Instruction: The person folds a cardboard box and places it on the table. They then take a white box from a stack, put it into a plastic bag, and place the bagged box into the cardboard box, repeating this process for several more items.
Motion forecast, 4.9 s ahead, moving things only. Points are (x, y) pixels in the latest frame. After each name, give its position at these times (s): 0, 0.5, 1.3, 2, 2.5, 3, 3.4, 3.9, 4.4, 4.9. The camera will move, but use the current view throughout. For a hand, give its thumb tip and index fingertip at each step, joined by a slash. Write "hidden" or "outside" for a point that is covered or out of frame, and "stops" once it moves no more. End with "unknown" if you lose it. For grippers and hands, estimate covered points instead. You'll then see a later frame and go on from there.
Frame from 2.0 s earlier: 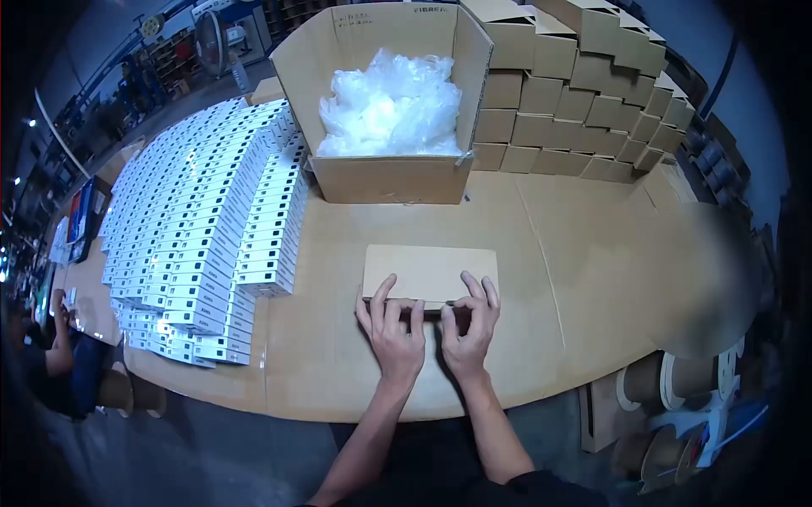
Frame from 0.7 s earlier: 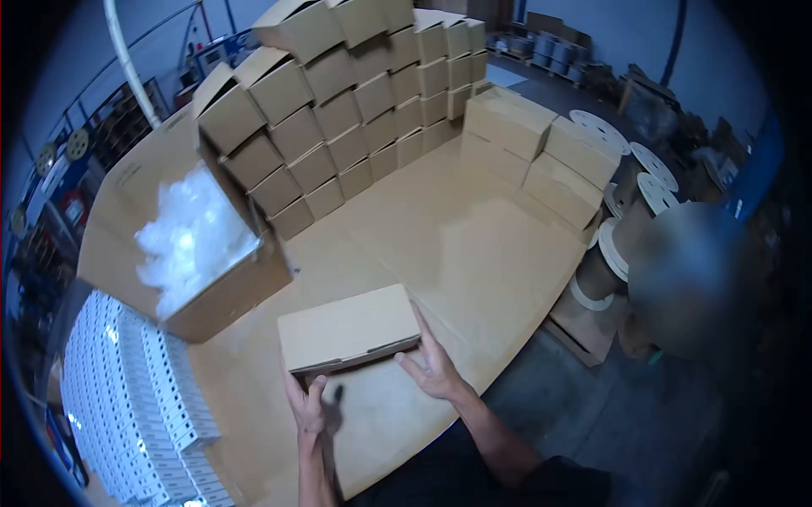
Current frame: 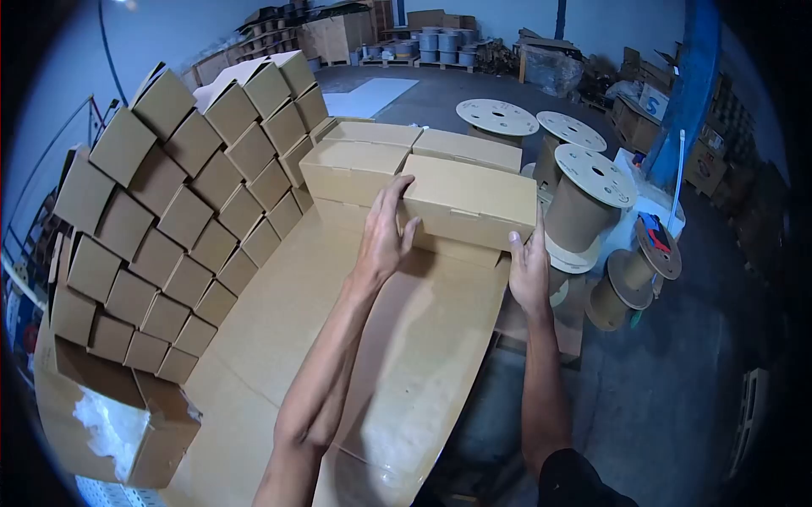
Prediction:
open brown cardboard box: (123, 143) (123, 143) (123, 143) (112, 171) (113, 169) hidden (186, 494) outside (198, 472) (190, 461)
left hand: (416, 219)/(407, 175) (403, 198)/(403, 160) (397, 208)/(384, 155) (66, 172)/(51, 165) (44, 186)/(37, 190) unknown
right hand: (514, 232)/(536, 200) (506, 224)/(520, 191) (511, 220)/(524, 183) (66, 187)/(57, 149) (74, 169)/(75, 134) unknown

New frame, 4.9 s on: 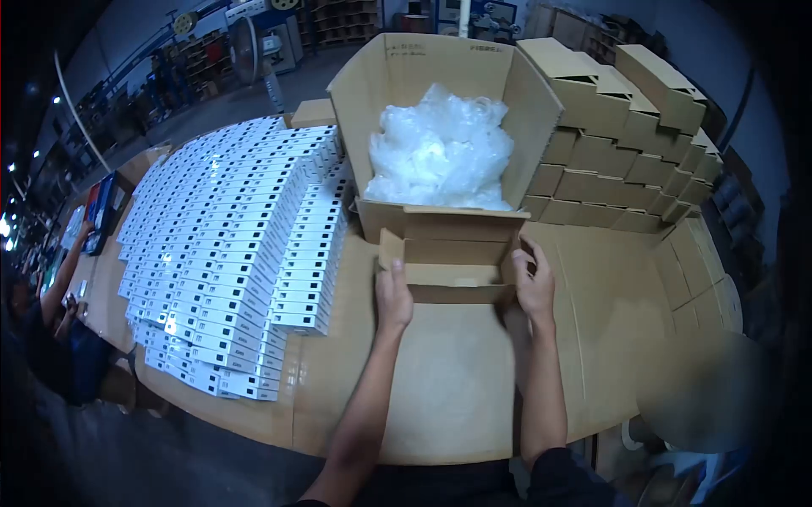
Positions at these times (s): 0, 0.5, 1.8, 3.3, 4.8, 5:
open brown cardboard box: (453, 262) (458, 261) (469, 250) stops
small white product box: (296, 322) (296, 322) (297, 321) (508, 164) (462, 273) (471, 306)
clear plastic bag: hidden hidden hidden (435, 158) (422, 321) (422, 363)
left hand: (405, 267)/(397, 253) (400, 277)/(394, 275) (324, 356)/(309, 336) (455, 176)/(448, 164) (374, 310)/(401, 309) (373, 349)/(389, 337)
right hand: (516, 255)/(527, 239) (529, 259)/(518, 238) (429, 307)/(422, 271) (503, 176)/(491, 165) (449, 328)/(449, 313) (473, 351)/(470, 345)

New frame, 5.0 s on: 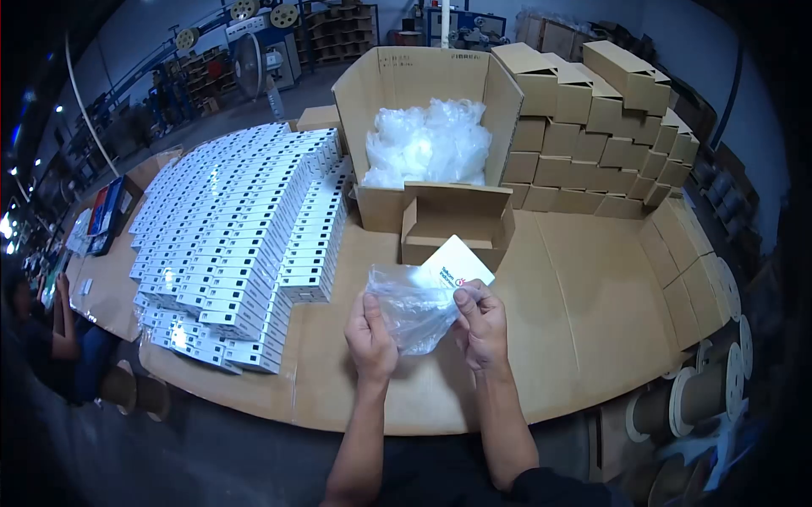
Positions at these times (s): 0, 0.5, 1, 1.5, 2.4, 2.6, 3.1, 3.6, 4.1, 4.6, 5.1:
small white product box: (457, 270) (447, 314) (450, 309) (455, 316) (475, 314) (473, 319) (492, 312) (464, 308) (422, 315) (406, 338) (404, 344)
clear plastic bag: (412, 308) (413, 310) (416, 336) (419, 333) (427, 317) (428, 336) (417, 334) (421, 345) (417, 338) (414, 349) (411, 347)
left hand: (368, 293)/(382, 288) (385, 311)/(396, 311) (401, 307)/(396, 310) (401, 298)/(399, 307) (418, 334)/(409, 306) (408, 340)/(400, 319) (427, 357)/(413, 329) (429, 362)/(416, 331) (428, 359)/(407, 318) (384, 343)/(396, 328) (362, 332)/(385, 309)
right hand: (457, 295)/(455, 292) (419, 339)/(425, 328) (433, 340)/(435, 333) (447, 344)/(445, 334) (456, 342)/(454, 336) (457, 350)/(457, 343) (491, 333)/(484, 323) (479, 330)/(471, 316) (439, 348)/(427, 302) (430, 339)/(437, 302) (438, 338)/(432, 331)

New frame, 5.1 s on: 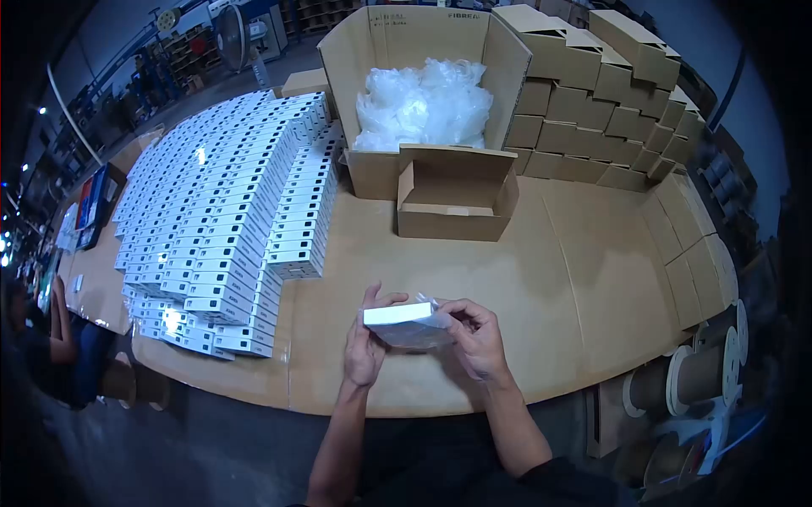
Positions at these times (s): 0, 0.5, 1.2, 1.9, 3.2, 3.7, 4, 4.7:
small white product box: (405, 323) (408, 327) (427, 328) (423, 326) (488, 182) (497, 195) stops
clear plastic bag: (412, 326) (414, 325) (428, 322) (423, 322) (488, 182) (497, 195) stops
left hand: (358, 311)/(382, 285) (365, 314)/(395, 301) (391, 313)/(403, 307) (392, 312)/(395, 324) (414, 256)/(406, 211) (425, 250)/(404, 208) (428, 257)/(405, 214) (361, 290)/(338, 249)
right hand: (442, 317)/(435, 309) (445, 323)/(445, 304) (464, 302)/(458, 296) (443, 314)/(435, 308) (495, 199)/(501, 185) (503, 206)/(507, 197) (502, 203)/(509, 197) (468, 216)/(491, 175)

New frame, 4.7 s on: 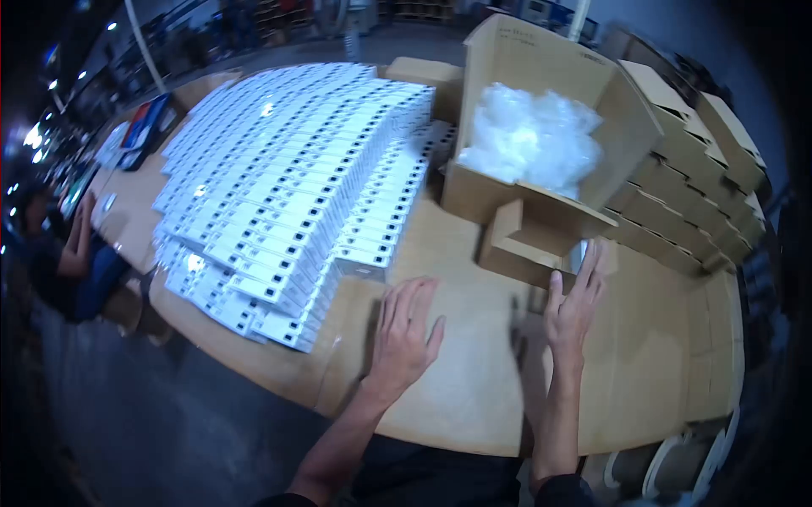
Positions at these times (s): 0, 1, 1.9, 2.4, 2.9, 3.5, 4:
small white product box: (362, 265) (393, 296) (594, 146) (590, 141) (594, 124) (583, 125) (584, 284)
clear plastic bag: hidden hidden (549, 146) (545, 130) (539, 124) (556, 99) (532, 300)
left hand: (438, 318)/(433, 272) (389, 323)/(396, 304) (548, 139)/(542, 137) (527, 96)/(518, 99) (527, 93)/(517, 96) (515, 76)/(514, 88) (478, 227)/(462, 205)
right hand: (561, 272)/(596, 241) (440, 314)/(437, 272) (563, 151)/(582, 144) (580, 136)/(579, 150) (570, 125)/(582, 125) (568, 120)/(567, 126) (562, 322)/(566, 320)

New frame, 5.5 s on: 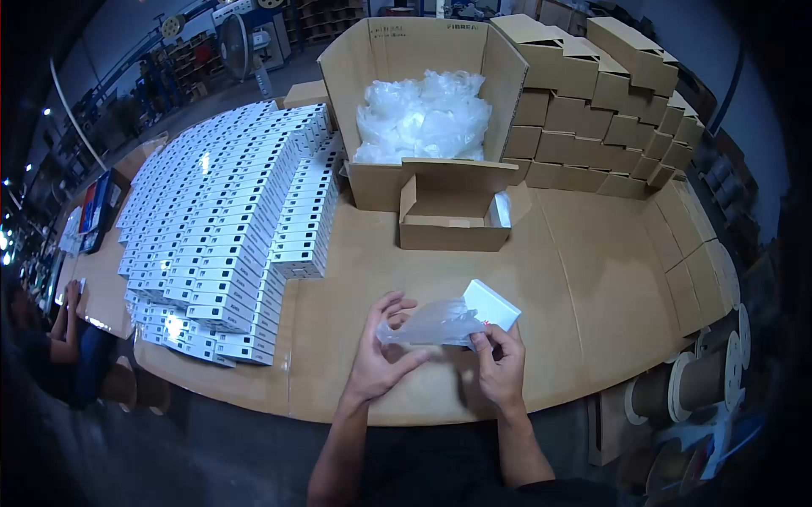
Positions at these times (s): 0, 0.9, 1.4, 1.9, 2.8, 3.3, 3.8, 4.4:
small white product box: (490, 308) (492, 297) (460, 292) (444, 293) (428, 312) (409, 324) (416, 331) (442, 337)
clear plastic bag: (431, 324) (431, 346) (439, 333) (436, 334) (426, 346) (414, 345) (418, 328) (442, 331)
left hand: (427, 344)/(403, 298) (435, 359)/(422, 325) (439, 355)/(415, 326) (438, 357)/(416, 317) (384, 315)/(408, 309) (369, 316)/(394, 299) (369, 320)/(387, 295) (416, 328)/(422, 315)
right hand: (473, 333)/(470, 332) (493, 323)/(494, 315) (463, 307)/(461, 293) (450, 324)/(446, 274) (452, 319)/(434, 287) (444, 323)/(444, 306) (457, 312)/(453, 307) (484, 306)/(481, 304)

